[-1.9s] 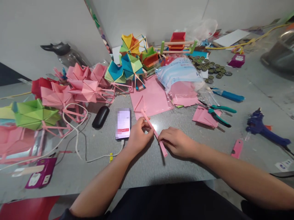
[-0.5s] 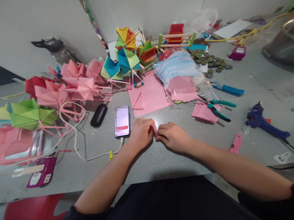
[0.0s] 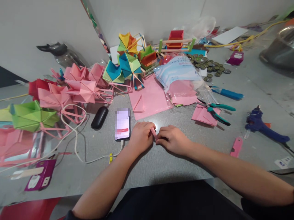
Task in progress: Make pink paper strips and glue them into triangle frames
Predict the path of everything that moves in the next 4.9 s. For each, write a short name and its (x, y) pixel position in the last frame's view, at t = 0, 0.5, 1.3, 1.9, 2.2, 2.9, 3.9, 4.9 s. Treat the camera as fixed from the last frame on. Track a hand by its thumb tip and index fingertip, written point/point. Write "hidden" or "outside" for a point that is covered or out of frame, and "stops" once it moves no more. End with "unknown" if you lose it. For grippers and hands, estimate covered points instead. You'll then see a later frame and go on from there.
pink paper strip: (154, 133) (155, 134) (159, 144) (156, 135) (156, 134) (157, 147) (151, 145) (152, 151)
blue hot glue gun: (262, 126) (262, 126) (262, 126) (262, 126) (262, 126) (262, 126) (223, 119) (187, 112)
left hand: (152, 132)/(154, 133) (152, 131)/(154, 133) (152, 131)/(155, 132) (154, 130)/(155, 134) (152, 131)/(155, 133) (155, 128)/(157, 130) (159, 128)/(160, 130) (160, 129)/(162, 132)
right hand: (155, 141)/(157, 143) (156, 141)/(156, 144) (160, 145)/(161, 147) (159, 143)/(160, 144) (159, 142)/(161, 145) (176, 143)/(177, 142) (220, 128)/(212, 121) (182, 116)/(183, 118)

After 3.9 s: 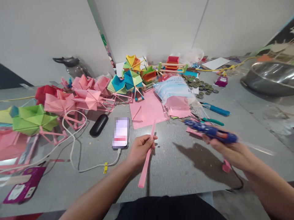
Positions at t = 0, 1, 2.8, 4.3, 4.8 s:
pink paper strip: (148, 154) (149, 160) (149, 154) (159, 149) (161, 146)
blue hot glue gun: (212, 131) (183, 124) (213, 127) (249, 138) (249, 138)
right hand: (210, 139)/(204, 134) (178, 127)/(179, 129) (204, 132)/(207, 131) (165, 157)/(165, 160) (161, 156)/(163, 159)

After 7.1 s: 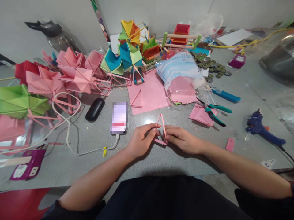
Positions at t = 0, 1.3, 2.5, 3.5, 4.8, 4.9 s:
pink paper strip: (161, 131) (158, 134) (163, 149) (163, 154) stops
left hand: (156, 129)/(161, 128) (167, 138)/(162, 140) (175, 157)/(163, 156) (175, 160)/(164, 162) (174, 160)/(161, 159) (174, 160)/(160, 159)
right hand: (163, 137)/(167, 144) (161, 142)/(164, 148) (180, 127)/(179, 132) (169, 146)/(165, 142) (171, 138)/(169, 140) (172, 137)/(169, 140)

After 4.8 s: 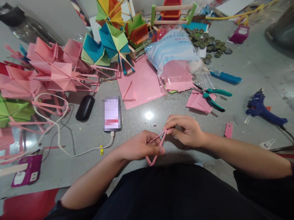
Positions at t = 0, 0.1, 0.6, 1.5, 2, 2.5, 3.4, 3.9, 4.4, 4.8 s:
left hand: (170, 154)/(157, 153) (170, 154)/(156, 153) (170, 152)/(157, 154) (165, 150)/(155, 151) (166, 152)/(155, 152) (166, 152)/(155, 152) (166, 152)/(155, 151) (165, 150)/(155, 151) (168, 149)/(156, 151) (168, 152)/(156, 152)
right hand: (165, 131)/(163, 133) (166, 130)/(163, 134) (168, 131)/(166, 137) (174, 119)/(171, 121) (176, 117)/(172, 120) (180, 117)/(174, 117) (174, 118)/(173, 123) (169, 119)/(176, 127) (165, 130)/(162, 131) (165, 131)/(164, 134)

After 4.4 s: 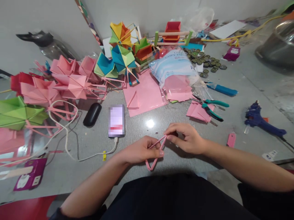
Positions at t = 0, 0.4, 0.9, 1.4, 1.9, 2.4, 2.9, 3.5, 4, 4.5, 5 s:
right hand: (167, 137)/(164, 137) (167, 138)/(166, 141) (168, 139)/(165, 141) (169, 138)/(167, 142) (169, 137)/(168, 141) (173, 126)/(175, 133) (167, 131)/(165, 131) (166, 135)/(164, 137) (167, 136)/(164, 141) (168, 138)/(167, 142) (167, 138)/(173, 141)

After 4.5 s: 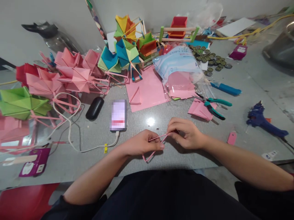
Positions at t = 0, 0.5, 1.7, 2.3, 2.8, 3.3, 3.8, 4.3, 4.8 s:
pink paper strip: (154, 147) (155, 149) (155, 146) (154, 149) (155, 145) (154, 143) (158, 138) (163, 131) (162, 133)
left hand: (170, 148)/(158, 151) (170, 151)/(159, 155) (169, 144)/(157, 148) (170, 148)/(156, 152) (168, 145)/(156, 149) (164, 137)/(153, 145) (161, 134)/(156, 142) (157, 132)/(158, 127) (161, 134)/(163, 129)
right hand: (168, 133)/(168, 137) (168, 133)/(173, 136) (167, 134)/(166, 134) (168, 135)/(169, 139) (179, 116)/(181, 122) (175, 121)/(179, 130) (167, 131)/(166, 131) (169, 135)/(169, 135) (166, 133)/(164, 135)

